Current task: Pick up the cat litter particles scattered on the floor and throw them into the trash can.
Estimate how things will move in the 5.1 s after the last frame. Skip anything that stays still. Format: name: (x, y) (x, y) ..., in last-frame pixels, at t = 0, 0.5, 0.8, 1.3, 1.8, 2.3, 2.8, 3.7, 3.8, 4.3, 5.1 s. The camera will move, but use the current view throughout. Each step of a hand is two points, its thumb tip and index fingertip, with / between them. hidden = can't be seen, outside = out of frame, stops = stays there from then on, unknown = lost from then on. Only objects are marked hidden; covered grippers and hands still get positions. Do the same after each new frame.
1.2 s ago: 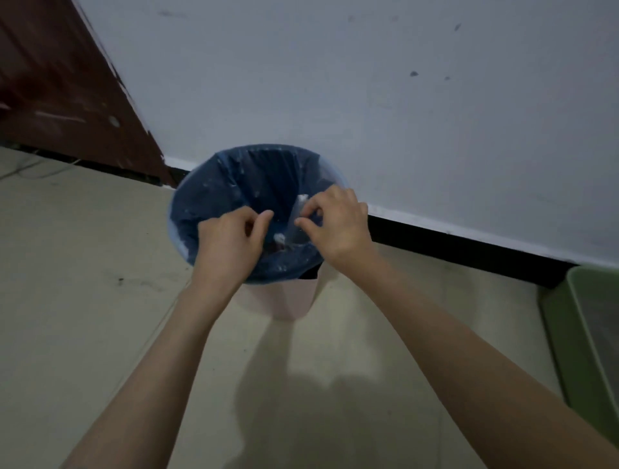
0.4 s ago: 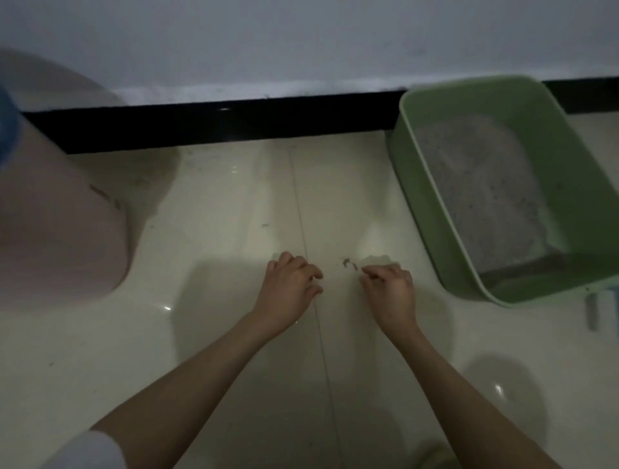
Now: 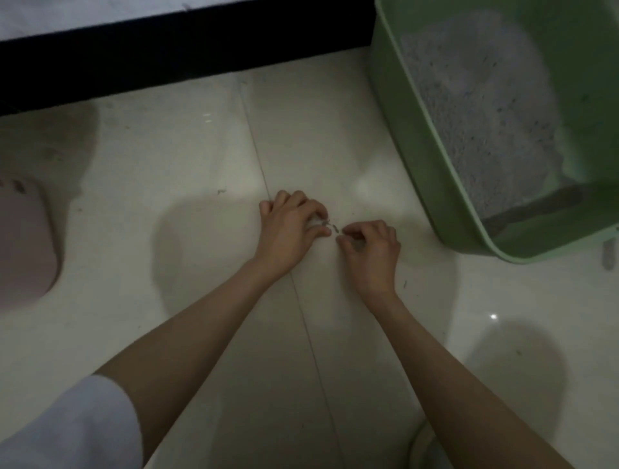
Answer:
pinch of gray cat litter particles: (334, 227) (328, 226) (321, 225) hidden hidden hidden hidden hidden hidden hidden hidden
left hand: (332, 229)/(326, 218) (312, 217)/(307, 219) (291, 235)/(287, 237) (277, 261)/(273, 263) unknown
right hand: (339, 239)/(343, 233) (327, 230)/(331, 220) (323, 224)/(326, 221) (317, 241)/(317, 242) outside unknown

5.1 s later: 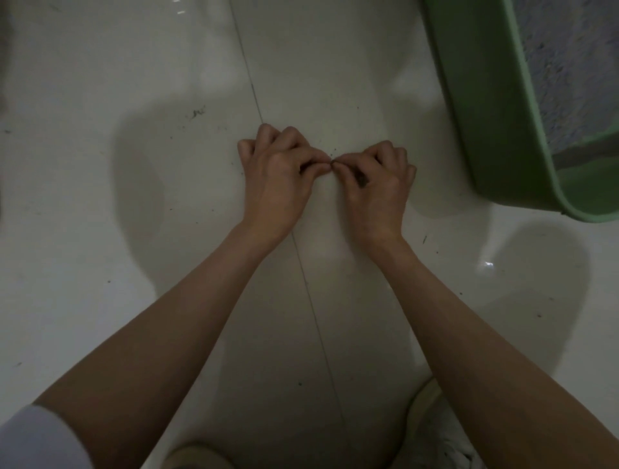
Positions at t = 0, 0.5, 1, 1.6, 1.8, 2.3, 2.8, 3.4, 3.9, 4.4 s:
pinch of gray cat litter particles: hidden hidden (348, 170) (348, 170) (348, 170) (348, 170) (348, 170) (348, 170) (348, 170) (359, 176)
left hand: (331, 157)/(330, 156) (328, 153)/(324, 159) (267, 178)/(272, 182) unknown
right hand: (334, 161)/(334, 161) (392, 163)/(386, 166) (355, 176)/(347, 177) unknown

